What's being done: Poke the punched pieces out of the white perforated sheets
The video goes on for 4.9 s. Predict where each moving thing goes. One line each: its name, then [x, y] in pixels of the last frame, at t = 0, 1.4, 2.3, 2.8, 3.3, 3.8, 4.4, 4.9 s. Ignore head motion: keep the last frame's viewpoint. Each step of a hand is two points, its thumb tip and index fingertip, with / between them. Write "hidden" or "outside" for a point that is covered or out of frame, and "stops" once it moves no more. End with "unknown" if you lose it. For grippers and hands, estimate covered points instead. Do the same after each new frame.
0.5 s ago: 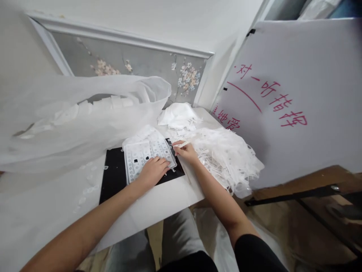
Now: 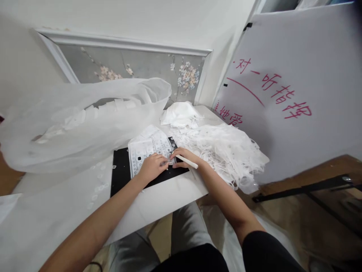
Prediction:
right hand: [173, 166]/[170, 160] [170, 160]/[168, 154] [168, 161]/[166, 156] [168, 158]/[166, 157] stops

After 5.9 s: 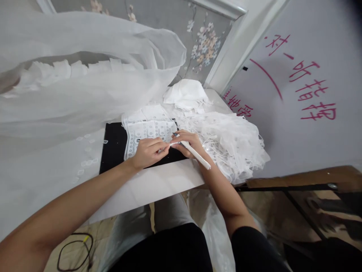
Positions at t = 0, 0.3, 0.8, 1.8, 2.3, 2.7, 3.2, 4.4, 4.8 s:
left hand: [168, 146]/[169, 147] [169, 146]/[170, 147] [169, 144]/[169, 143] [168, 145]/[168, 147] [167, 145]/[163, 152] [165, 144]/[163, 150] [170, 145]/[169, 145] [169, 148]/[165, 150] [166, 147]/[166, 148]

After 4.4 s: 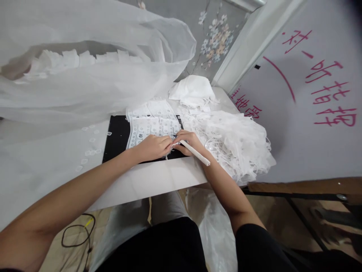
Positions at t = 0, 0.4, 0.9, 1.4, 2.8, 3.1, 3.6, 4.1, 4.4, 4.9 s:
white pen-shaped poking tool: [195, 152] [197, 151] [200, 148] [198, 138] [183, 132] [182, 136] [177, 144] [193, 132] stops
left hand: [171, 144]/[168, 146] [168, 143]/[168, 144] [163, 137]/[162, 138] [158, 133]/[156, 138] [161, 131]/[157, 116] [160, 136]/[162, 120] [160, 138]/[164, 122] [169, 141]/[173, 135] [170, 143]/[174, 139] [170, 143]/[174, 140]
right hand: [173, 145]/[173, 145] [172, 146]/[173, 146] [175, 147]/[177, 147] [181, 131]/[178, 138] [166, 136]/[167, 137] [165, 138]/[166, 140] [171, 135]/[168, 136] [182, 130]/[182, 132] [180, 133]/[180, 134] [179, 134]/[179, 134]

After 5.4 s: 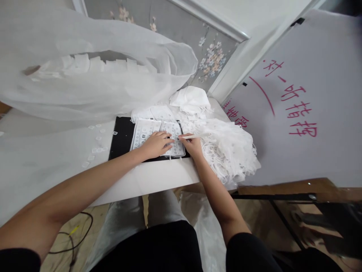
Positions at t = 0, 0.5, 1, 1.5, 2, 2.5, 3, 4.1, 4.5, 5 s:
white pen-shaped poking tool: [191, 137] [187, 142] [202, 132] [183, 121] [181, 124] [178, 126] [172, 137] [192, 121] stops
white perforated sheet: [159, 138] [157, 139] [159, 141] [163, 145] stops
left hand: [172, 146]/[175, 142] [173, 148]/[175, 143] [177, 150]/[174, 139] [172, 137]/[172, 141] [166, 140]/[165, 130] stops
right hand: [181, 138]/[179, 138] [179, 139]/[178, 142] [195, 127]/[193, 127] [171, 124]/[170, 124] [168, 128]/[167, 129] [168, 130]/[166, 130] [167, 133]/[163, 132] [179, 127]/[178, 128] stops

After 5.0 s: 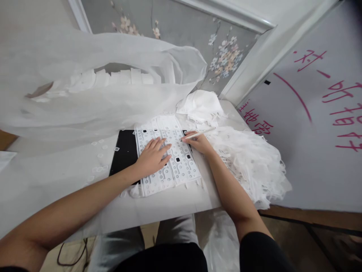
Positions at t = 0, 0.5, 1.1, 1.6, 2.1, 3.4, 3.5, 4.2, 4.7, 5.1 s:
white pen-shaped poking tool: [199, 134] [194, 139] [191, 140] [206, 129] [209, 127] [199, 131] stops
left hand: [170, 155]/[171, 145] [170, 156]/[171, 145] [170, 156]/[172, 144] [170, 156]/[171, 146] [168, 145]/[167, 148] [177, 139]/[177, 142] [174, 135]/[173, 139] [170, 141]/[170, 144] stops
right hand: [183, 140]/[182, 138] [183, 142]/[181, 141] [181, 139]/[178, 140] [194, 128]/[190, 130] [195, 126]/[194, 130] [186, 131]/[183, 132] [185, 131]/[183, 133] [184, 133]/[182, 134] stops

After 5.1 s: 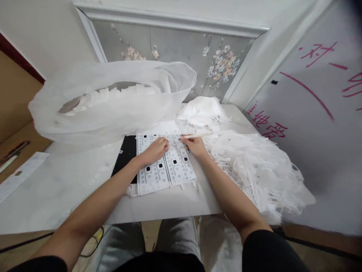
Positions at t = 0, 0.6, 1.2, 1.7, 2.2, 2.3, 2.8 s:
white pen-shaped poking tool: [196, 136] [219, 126] [202, 142] [205, 148] [208, 151] [211, 149] [202, 160]
white perforated sheet: [165, 161] [162, 163] [159, 161] stops
left hand: [169, 146]/[168, 149] [151, 141]/[142, 148] [154, 162]/[155, 162] [140, 166]/[139, 164] [129, 155]/[129, 157] [128, 155]/[129, 156] [132, 159]/[133, 158]
right hand: [181, 138]/[180, 138] [206, 131]/[207, 136] [193, 135]/[194, 138] [198, 132]/[195, 138] [193, 136]/[197, 143] [196, 135]/[198, 140] [183, 150]/[190, 151]

